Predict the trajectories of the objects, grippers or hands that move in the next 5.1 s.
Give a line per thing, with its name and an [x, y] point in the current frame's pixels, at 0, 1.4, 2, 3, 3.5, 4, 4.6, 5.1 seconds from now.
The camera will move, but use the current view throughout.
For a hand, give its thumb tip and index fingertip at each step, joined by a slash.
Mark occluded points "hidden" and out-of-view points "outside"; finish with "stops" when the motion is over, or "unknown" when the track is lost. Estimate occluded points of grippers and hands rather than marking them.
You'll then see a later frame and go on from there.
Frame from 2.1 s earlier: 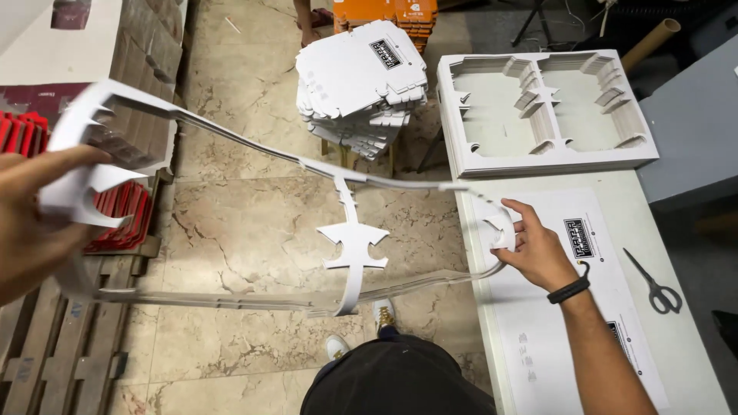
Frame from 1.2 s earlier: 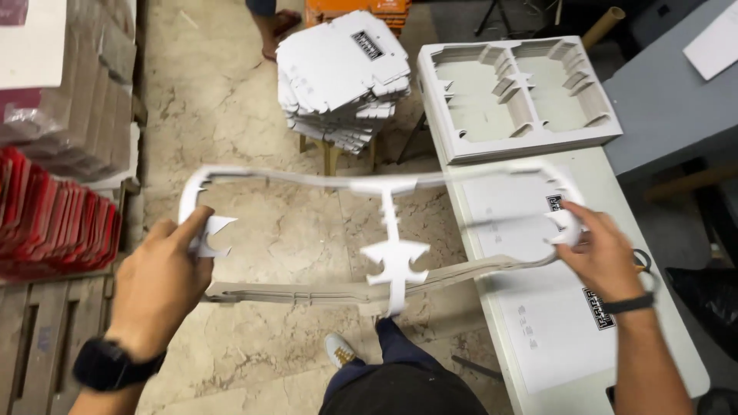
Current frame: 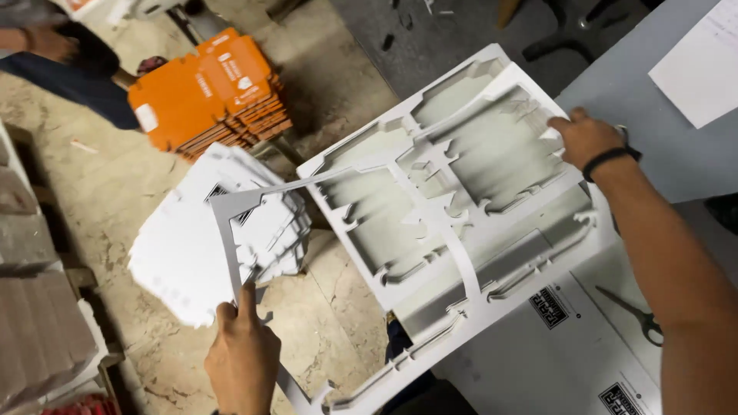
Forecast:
bunch of white die-cut cardboard frames: [436, 214] [434, 173] [437, 173] [443, 178] [445, 178] [443, 175] [445, 177] [441, 168]
left hand: [249, 329]/[249, 287] [343, 271]/[332, 223] [347, 253]/[334, 217] [346, 243]/[334, 220] [350, 239]/[331, 212] [354, 235]/[331, 211] [351, 247]/[341, 221] [353, 245]/[343, 220]
right hand: [571, 154]/[552, 127] [554, 110]/[522, 98] [549, 108]/[522, 96] [541, 127]/[526, 99] [546, 122]/[528, 97] [539, 120]/[521, 98] [538, 120]/[524, 93] [488, 120]/[486, 96]

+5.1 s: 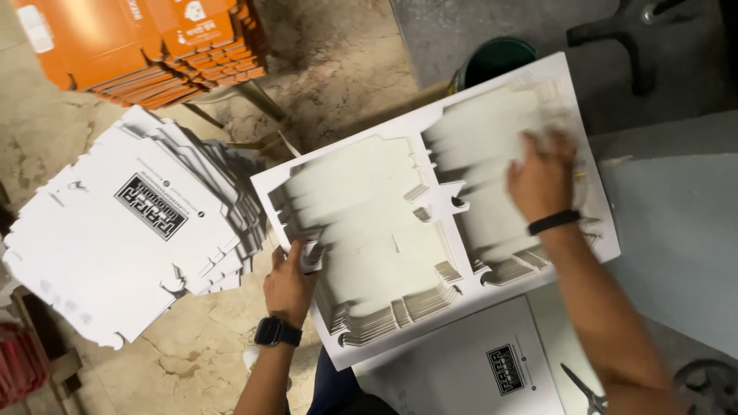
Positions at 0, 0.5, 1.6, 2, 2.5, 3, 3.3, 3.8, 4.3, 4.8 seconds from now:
left hand: [315, 274]/[307, 242] [316, 314]/[289, 275] outside outside unknown
right hand: [515, 164]/[523, 134] [418, 146]/[420, 135] [415, 169]/[406, 151] [396, 153]/[379, 122] [389, 138]/[384, 124] [393, 138]/[387, 126] [348, 209]/[343, 206] [287, 237]/[295, 241] [271, 247]/[295, 245] [409, 354]/[430, 359]

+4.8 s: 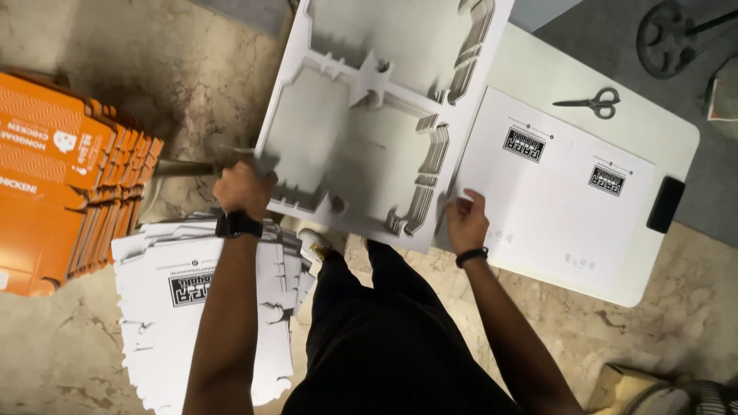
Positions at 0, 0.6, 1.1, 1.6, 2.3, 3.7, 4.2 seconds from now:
left hand: [270, 183]/[255, 185] [261, 192]/[246, 181] [306, 105]/[296, 76] [378, 76]/[368, 71] [387, 74]/[368, 52] outside outside
right hand: [450, 203]/[466, 192] [443, 126]/[450, 107] [445, 123]/[450, 106] [443, 130]/[447, 110] [446, 127]/[457, 96] [458, 134]/[481, 121] [455, 129]/[476, 118]

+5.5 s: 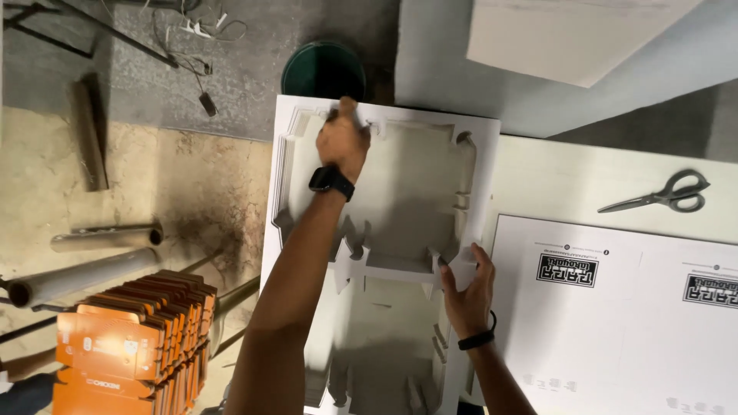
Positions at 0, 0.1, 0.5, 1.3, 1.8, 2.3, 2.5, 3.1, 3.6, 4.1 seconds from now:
left hand: [365, 129]/[353, 109] [365, 130]/[351, 107] [358, 136]/[356, 116] [364, 132]/[362, 122] [363, 124]/[363, 123] [363, 131]/[365, 122] [363, 130]/[364, 122] [410, 293]/[418, 266] [406, 269]/[413, 268] outside
right hand: [445, 266]/[475, 244] [443, 263]/[476, 242] [445, 263]/[478, 240] [442, 134]/[458, 125] [455, 126]/[456, 114] [474, 170]/[497, 152] [473, 168]/[486, 157] [467, 202]/[499, 184] outside/[516, 406] outside/[634, 406]

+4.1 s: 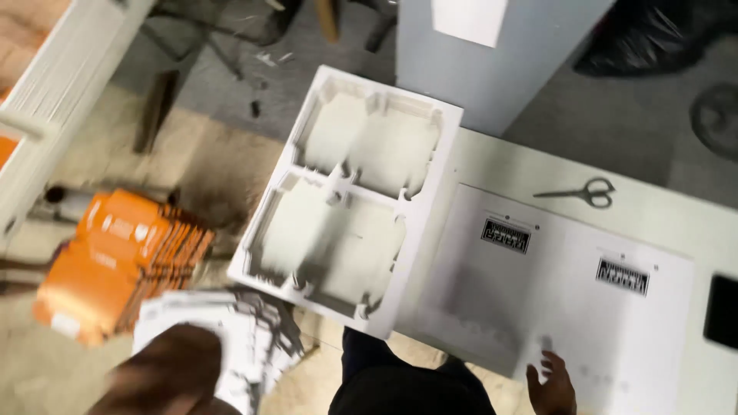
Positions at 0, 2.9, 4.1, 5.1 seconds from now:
left hand: [245, 371]/[231, 357] [303, 290]/[292, 255] [251, 232]/[243, 225] [244, 237]/[239, 230]

